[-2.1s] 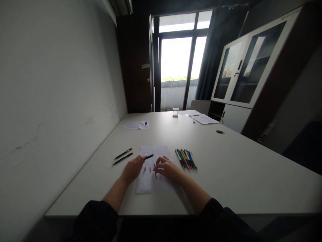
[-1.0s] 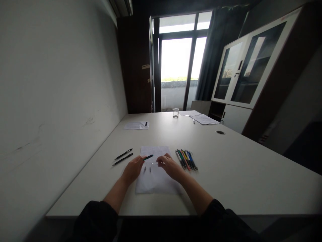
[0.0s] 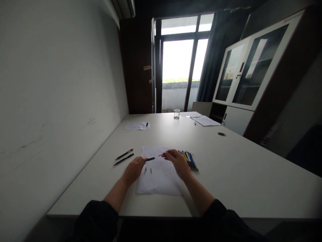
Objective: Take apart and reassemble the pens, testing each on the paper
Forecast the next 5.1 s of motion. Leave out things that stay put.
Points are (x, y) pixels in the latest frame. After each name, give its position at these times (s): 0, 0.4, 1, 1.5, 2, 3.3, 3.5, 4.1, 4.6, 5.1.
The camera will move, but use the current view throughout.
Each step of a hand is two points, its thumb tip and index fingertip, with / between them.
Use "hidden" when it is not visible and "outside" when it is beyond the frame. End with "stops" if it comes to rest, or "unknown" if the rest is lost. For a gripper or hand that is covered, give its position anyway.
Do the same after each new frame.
thin ink refill: (161, 155) (158, 158) (158, 159) (158, 159) (158, 161) hidden hidden hidden hidden hidden
small pen spring: (151, 171) (151, 171) (151, 171) (151, 171) (151, 171) (151, 171) (151, 171) (149, 170) (153, 163) (157, 156)
right hand: (167, 153)/(166, 154) (161, 160)/(160, 157) (161, 159)/(162, 159) (161, 160)/(162, 160) (162, 160)/(161, 162) (160, 161)/(160, 163) (157, 165)/(157, 166) (150, 172)/(150, 169) (155, 166)/(153, 163) (162, 154)/(162, 154)

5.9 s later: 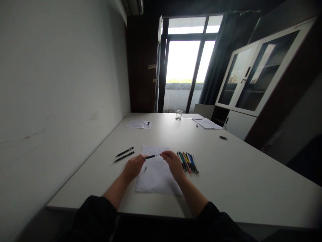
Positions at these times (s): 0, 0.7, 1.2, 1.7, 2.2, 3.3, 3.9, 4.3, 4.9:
metal pen tip cone: (145, 169) (145, 169) (145, 169) (145, 169) (145, 169) (158, 157) (157, 158) hidden hidden
right hand: (162, 155)/(163, 155) (161, 155)/(161, 156) (159, 158)/(158, 158) (159, 159)/(159, 157) (149, 172)/(143, 167) (160, 157)/(159, 155) (158, 159)/(157, 157) (158, 159)/(158, 160) (158, 159)/(159, 167)

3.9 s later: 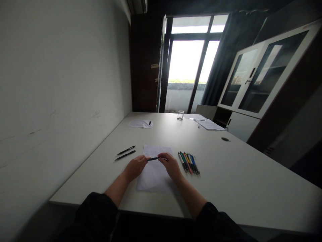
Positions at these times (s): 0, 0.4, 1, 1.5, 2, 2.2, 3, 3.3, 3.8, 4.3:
green pen (barrel): (152, 159) (153, 160) (153, 161) (153, 160) (153, 159) (153, 160) (153, 160) (153, 161) (152, 163) (170, 150)
left hand: (146, 163)/(151, 159) (147, 163)/(152, 159) (147, 163)/(152, 160) (147, 163)/(152, 159) (147, 162)/(152, 159) (147, 163)/(152, 160) (147, 163)/(152, 159) (147, 163)/(152, 160) (150, 166)/(152, 159) (142, 156)/(143, 151)
right hand: (160, 159)/(159, 157) (160, 159)/(159, 160) (160, 159)/(160, 167) (159, 160)/(159, 162) (159, 161)/(158, 160) (160, 159)/(160, 166) (159, 161)/(159, 161) (159, 162)/(160, 164) (156, 166)/(156, 164) (167, 158)/(173, 144)

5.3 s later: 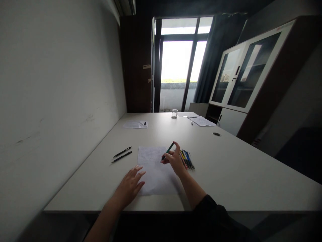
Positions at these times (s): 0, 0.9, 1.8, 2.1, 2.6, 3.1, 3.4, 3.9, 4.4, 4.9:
green pen (barrel): (168, 151) (166, 155) (156, 155) (156, 155) (158, 154) (156, 155) (161, 153) (176, 150) (196, 152) (194, 153)
left hand: (142, 182)/(146, 173) (147, 187)/(149, 178) stops
right hand: (165, 154)/(174, 143) (157, 154)/(161, 155) (148, 157)/(149, 162) (149, 157)/(149, 162) (150, 157)/(150, 162) (149, 158)/(150, 162) (153, 153)/(153, 159) (170, 150)/(180, 142) (193, 152)/(198, 144) (193, 154)/(193, 146)

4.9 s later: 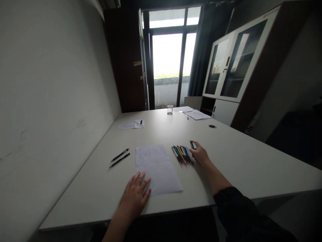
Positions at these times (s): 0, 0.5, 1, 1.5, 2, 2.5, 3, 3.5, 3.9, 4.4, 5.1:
green pen (barrel): (193, 149) (193, 150) (192, 152) (191, 155) stops
black pen: (120, 160) (120, 160) (123, 159) (132, 150) (143, 157) (146, 162) (149, 160) stops
left hand: (149, 190)/(151, 180) (132, 173)/(134, 168) (122, 161)/(122, 160) (137, 151)/(135, 150) (145, 158)/(143, 157) (146, 165)/(149, 161) stops
right hand: (192, 149)/(191, 142) (191, 151)/(191, 145) (190, 148)/(192, 146) (180, 149)/(177, 150) (155, 159)/(152, 159) (154, 160)/(154, 162) (154, 159)/(156, 164) (154, 161)/(154, 162) (154, 161)/(155, 164) (154, 162)/(154, 162) (153, 162)/(153, 162)

